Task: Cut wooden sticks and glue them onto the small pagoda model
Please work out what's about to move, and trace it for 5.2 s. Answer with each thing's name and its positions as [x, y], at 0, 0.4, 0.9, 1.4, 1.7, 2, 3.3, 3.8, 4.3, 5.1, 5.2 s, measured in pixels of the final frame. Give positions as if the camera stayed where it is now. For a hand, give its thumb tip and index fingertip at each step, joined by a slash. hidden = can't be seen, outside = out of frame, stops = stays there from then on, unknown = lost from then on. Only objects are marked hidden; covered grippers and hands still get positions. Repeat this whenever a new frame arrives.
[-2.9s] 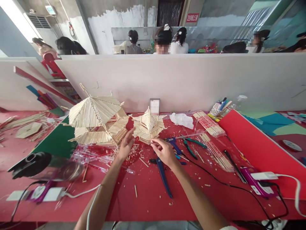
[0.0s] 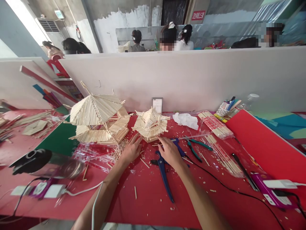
left hand: [140, 145]/[144, 137] [140, 145]/[143, 136] [140, 145]/[143, 136] [141, 145]/[144, 136] [141, 145]/[144, 136] [140, 146]/[145, 136] [137, 143]/[140, 133] [139, 144]/[143, 136] [139, 144]/[143, 136] [138, 151]/[145, 151] [139, 152]/[145, 153]
right hand: [160, 144]/[155, 136] [152, 156]/[146, 154] unknown

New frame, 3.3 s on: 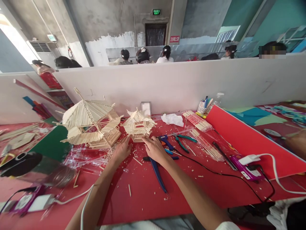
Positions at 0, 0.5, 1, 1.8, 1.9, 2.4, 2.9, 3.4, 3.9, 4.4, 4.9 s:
left hand: [130, 144]/[132, 134] [131, 144]/[135, 136] [131, 144]/[135, 136] [131, 151]/[138, 150] [132, 152]/[138, 152] [133, 151]/[135, 154] [135, 147]/[137, 147] [138, 150]/[141, 150] [138, 150]/[141, 150] [137, 149]/[140, 151] [136, 148]/[139, 147]
right hand: [146, 145]/[141, 137] [149, 143]/[145, 134] [150, 142]/[146, 133] [147, 148]/[146, 150] [147, 149]/[146, 151] [148, 150]/[148, 153] [145, 148]/[143, 148] [141, 149]/[141, 150] [141, 150]/[142, 151] [139, 151]/[140, 152] [142, 147]/[140, 148]

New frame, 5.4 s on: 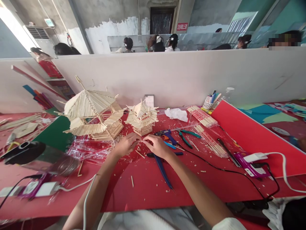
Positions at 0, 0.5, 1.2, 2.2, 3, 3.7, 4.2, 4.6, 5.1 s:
left hand: [139, 141]/[141, 141] [140, 142]/[142, 144] [139, 141]/[142, 140] [130, 143]/[133, 142] [120, 140]/[129, 135] [125, 135]/[127, 136] stops

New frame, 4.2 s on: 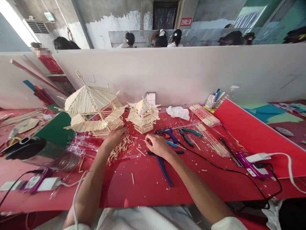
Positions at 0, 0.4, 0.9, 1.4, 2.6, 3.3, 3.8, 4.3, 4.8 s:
left hand: [126, 133]/[128, 134] [124, 132]/[128, 131] [126, 133]/[129, 133] [128, 134]/[128, 134] [126, 133]/[129, 133] [129, 133]/[127, 135] [120, 138]/[128, 137] [125, 136]/[128, 133] [137, 140]/[143, 137]

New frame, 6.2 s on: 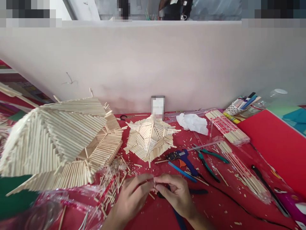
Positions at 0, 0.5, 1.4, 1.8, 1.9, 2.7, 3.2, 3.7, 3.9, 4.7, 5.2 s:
dark blue long-handled cutter: [176, 211] [176, 211] [176, 211] [176, 211] [176, 211] [175, 203] [176, 202] [160, 186] [160, 187] [159, 189] [158, 186]
short wooden stick piece: [154, 183] [159, 184] [150, 167] [150, 165] [149, 165] [149, 180] [148, 186] [140, 177] [142, 176] [141, 176] [140, 175]
left hand: [145, 187]/[153, 184] [148, 193]/[157, 191] [146, 171]/[147, 165] [146, 172]/[149, 165] [146, 171]/[149, 164] [146, 183]/[148, 177] [146, 187]/[148, 182] [139, 180]/[142, 174] [140, 179]/[144, 172] [137, 180]/[143, 171] [137, 178]/[142, 170]
right hand: [154, 185]/[151, 182] [158, 187]/[159, 184] [167, 178]/[166, 179] [169, 175]/[167, 177] [170, 174]/[168, 176] [174, 207]/[173, 187] [173, 205]/[163, 195] [158, 188]/[145, 182] [158, 188]/[144, 181] [153, 192]/[150, 191] [152, 188]/[147, 187]

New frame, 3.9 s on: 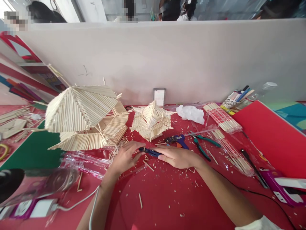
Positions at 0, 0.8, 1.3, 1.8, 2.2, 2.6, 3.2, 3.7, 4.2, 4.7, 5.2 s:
dark blue long-handled cutter: [159, 154] [158, 156] [158, 155] [156, 158] [156, 160] [156, 160] [155, 160] [155, 161] [156, 162] [164, 167] [165, 179]
left hand: [142, 152]/[146, 146] [140, 152]/[145, 144] [140, 151]/[144, 145] [139, 153]/[146, 150] [142, 155]/[149, 153] [146, 155]/[148, 153] [146, 156]/[148, 154] [145, 155]/[147, 155] [145, 152]/[147, 150] [143, 149]/[145, 146] [147, 152]/[147, 149]
right hand: [157, 157]/[146, 152] [153, 158]/[151, 160] [153, 156]/[149, 158] [150, 159]/[156, 160] [152, 160]/[159, 161] [151, 160]/[160, 160] [151, 160]/[160, 158] [151, 160]/[161, 159] [152, 160]/[160, 157] [163, 166]/[168, 156] [155, 163]/[159, 158]

